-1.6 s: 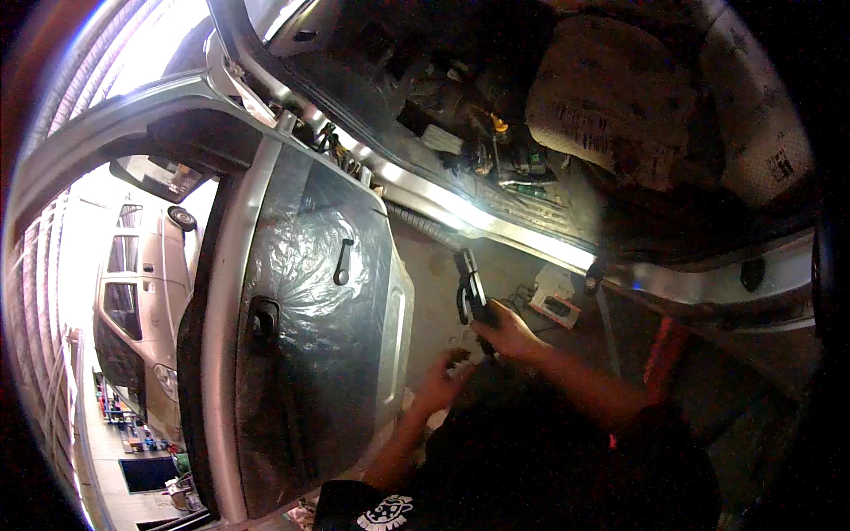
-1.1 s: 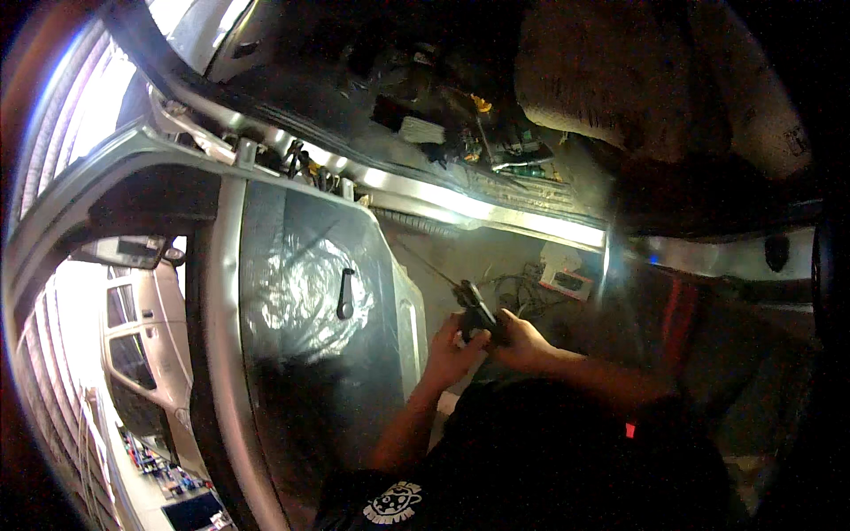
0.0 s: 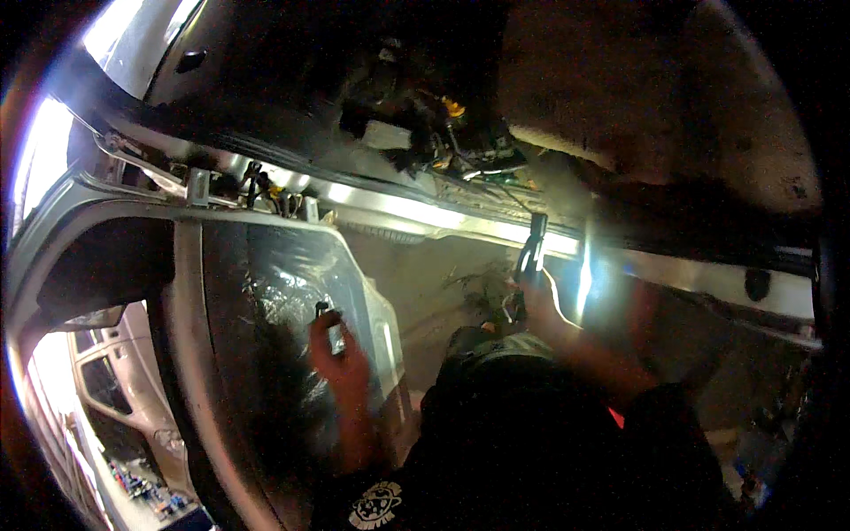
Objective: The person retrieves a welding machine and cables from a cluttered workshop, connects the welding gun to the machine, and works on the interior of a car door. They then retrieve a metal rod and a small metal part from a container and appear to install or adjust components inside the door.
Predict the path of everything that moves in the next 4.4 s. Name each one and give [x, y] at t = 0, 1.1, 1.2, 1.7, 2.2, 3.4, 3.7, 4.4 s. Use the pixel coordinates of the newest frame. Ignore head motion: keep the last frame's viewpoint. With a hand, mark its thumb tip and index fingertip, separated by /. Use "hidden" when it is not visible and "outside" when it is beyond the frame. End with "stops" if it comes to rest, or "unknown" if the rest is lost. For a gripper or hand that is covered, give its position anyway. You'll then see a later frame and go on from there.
black welding electrode holder with rod: [530, 259] [424, 268] [426, 265] [477, 258] [463, 191] [456, 193] [464, 190] [464, 190]
left hand: [336, 328]/[330, 320] [179, 383]/[159, 402] [180, 381]/[158, 399] [178, 381]/[156, 404] [178, 376]/[153, 396] [170, 388]/[152, 407] [173, 386]/[156, 405] [173, 335]/[146, 348]
right hand: [516, 281]/[516, 278] [419, 289]/[429, 287] [420, 287]/[430, 285] [465, 278]/[468, 272] [451, 193]/[457, 198] [443, 216]/[461, 195] [452, 231]/[468, 217] [588, 412]/[593, 411]

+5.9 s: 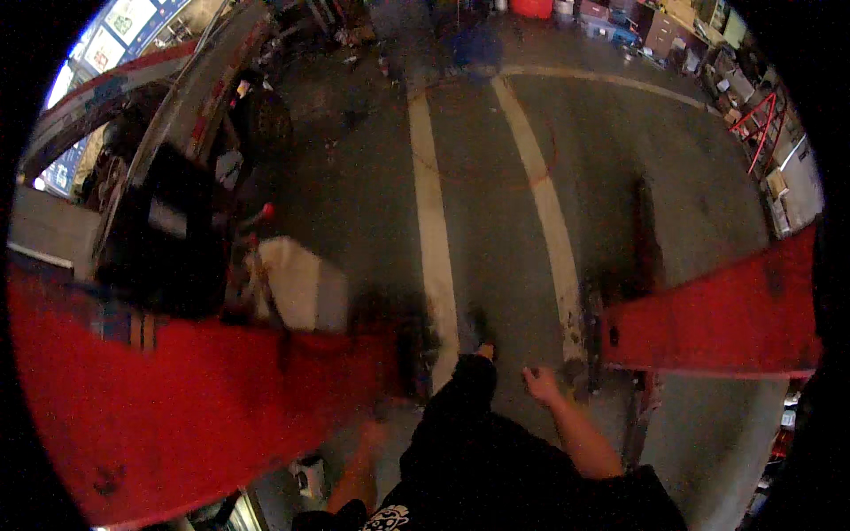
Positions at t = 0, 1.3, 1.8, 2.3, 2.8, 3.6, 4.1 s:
small metal part: hidden hidden [299, 117] [290, 55] hidden hidden hidden
left hand: [388, 420]/[387, 415] [353, 212]/[353, 216] [307, 115]/[305, 120] [295, 53]/[291, 56] outside outside [238, 3]/[231, 4]
right hand: [528, 368]/[530, 373] [474, 85]/[480, 90] [466, 106]/[471, 109] [368, 35]/[374, 38] [373, 20]/[378, 22] [344, 9]/[347, 11] [302, 23]/[305, 25]

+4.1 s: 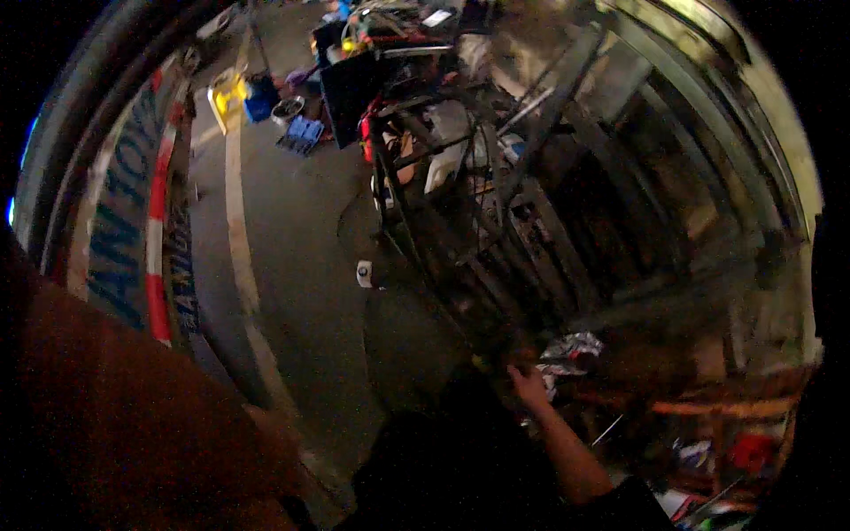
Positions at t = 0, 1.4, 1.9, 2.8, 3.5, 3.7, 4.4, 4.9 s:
black extension cable with socket: [369, 352] [404, 32] [200, 216] [272, 486] outside outside outside hidden
left hand: [136, 373]/[72, 331] [456, 500]/[445, 501] [458, 512]/[450, 510] [474, 528]/[472, 525] outside outside outside unknown
right hand: [513, 370]/[515, 367] [437, 48]/[436, 50] [265, 194]/[285, 197] [260, 476]/[278, 484] outside outside [275, 527]/[270, 516] [225, 508]/[238, 500]

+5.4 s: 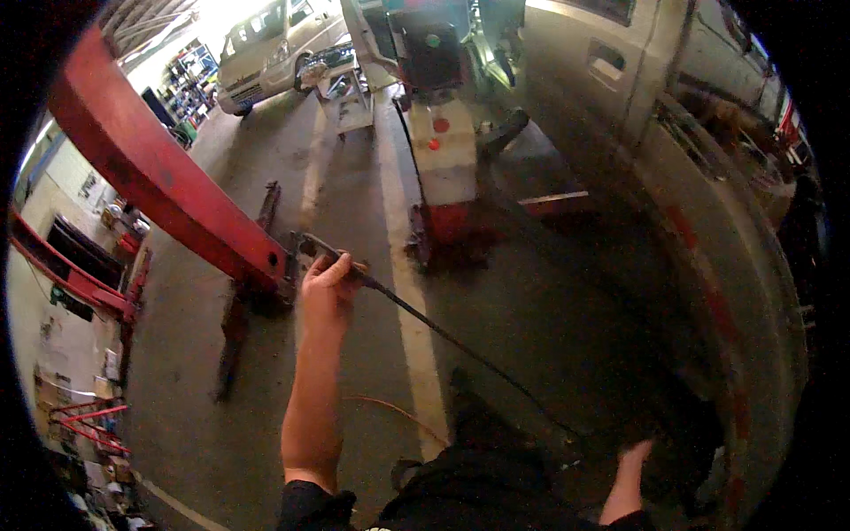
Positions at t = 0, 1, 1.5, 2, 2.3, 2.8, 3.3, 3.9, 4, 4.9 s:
black extension cable with socket: [398, 303] [338, 172] [378, 156] [413, 131] [409, 158] hidden hidden hidden hidden [461, 123]
black welder power cord with plug: hidden hidden [466, 139] [466, 139] [466, 139] [466, 139] [452, 141] [461, 150] [461, 150] [466, 119]
left hand: [337, 251]/[338, 251] [333, 163]/[340, 166] [286, 172]/[288, 173] [335, 120]/[335, 121] [364, 107]/[364, 110] [433, 113]/[433, 115] [435, 117]/[435, 119] [438, 123]/[437, 125] stops
right hand: [648, 425]/[639, 417] [344, 190]/[349, 199] [378, 163]/[382, 175] [407, 135]/[411, 144] [404, 162]/[410, 170] [437, 148]/[439, 154] [446, 147]/[453, 152] [470, 157]/[477, 158] [471, 156]/[477, 157] [461, 127]/[465, 129]

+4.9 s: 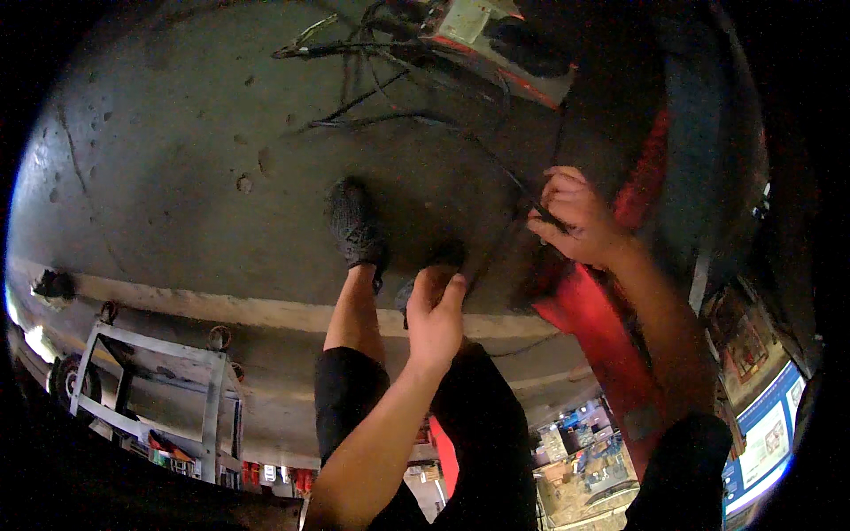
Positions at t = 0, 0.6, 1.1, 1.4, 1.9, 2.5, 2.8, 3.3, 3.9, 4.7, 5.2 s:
black extension cable with socket: [489, 259] [489, 259] [489, 259] [489, 259] [489, 259] [504, 215] [506, 195] [505, 224] [506, 225] [501, 235] [529, 212]
black welder power cord with plug: [498, 162] [503, 188] [466, 281] [481, 297] [528, 303] [525, 270] [527, 270] [546, 227] [533, 225] [547, 180] [589, 162]
portable white and orange welding machine: [505, 48] [500, 48] [499, 60] stops
left hand: [457, 277]/[454, 273] [556, 307]/[547, 296] [467, 238]/[490, 213] [412, 219]/[437, 221] [501, 289]/[487, 279] [506, 222]/[489, 215] [517, 202]/[494, 199] [502, 232]/[502, 226] [505, 232]/[506, 221] [489, 242]/[484, 231] [488, 310]/[483, 302]
right hand: [533, 227]/[550, 218] [522, 195]/[510, 185] [524, 381]/[519, 362] [574, 353]/[564, 341] [517, 314]/[522, 288] [519, 277]/[521, 273] [525, 280]/[522, 275] [551, 231]/[554, 229] [545, 230]/[554, 229] [544, 179]/[549, 163] [620, 99]/[625, 74]

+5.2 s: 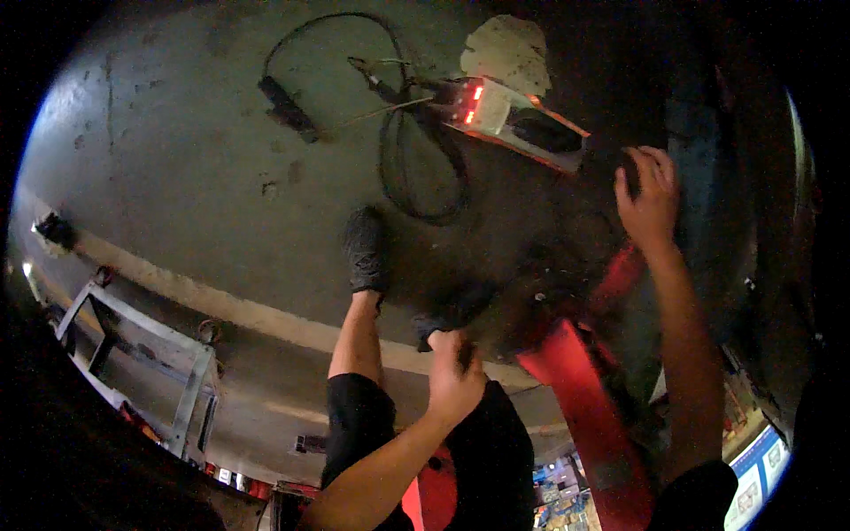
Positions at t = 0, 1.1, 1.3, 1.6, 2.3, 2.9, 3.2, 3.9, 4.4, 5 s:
left hand: [476, 349]/[472, 341] outside unknown
right hand: [621, 171]/[628, 149] [595, 423]/[599, 397] [621, 439]/[635, 417] [649, 470]/[646, 445] unknown

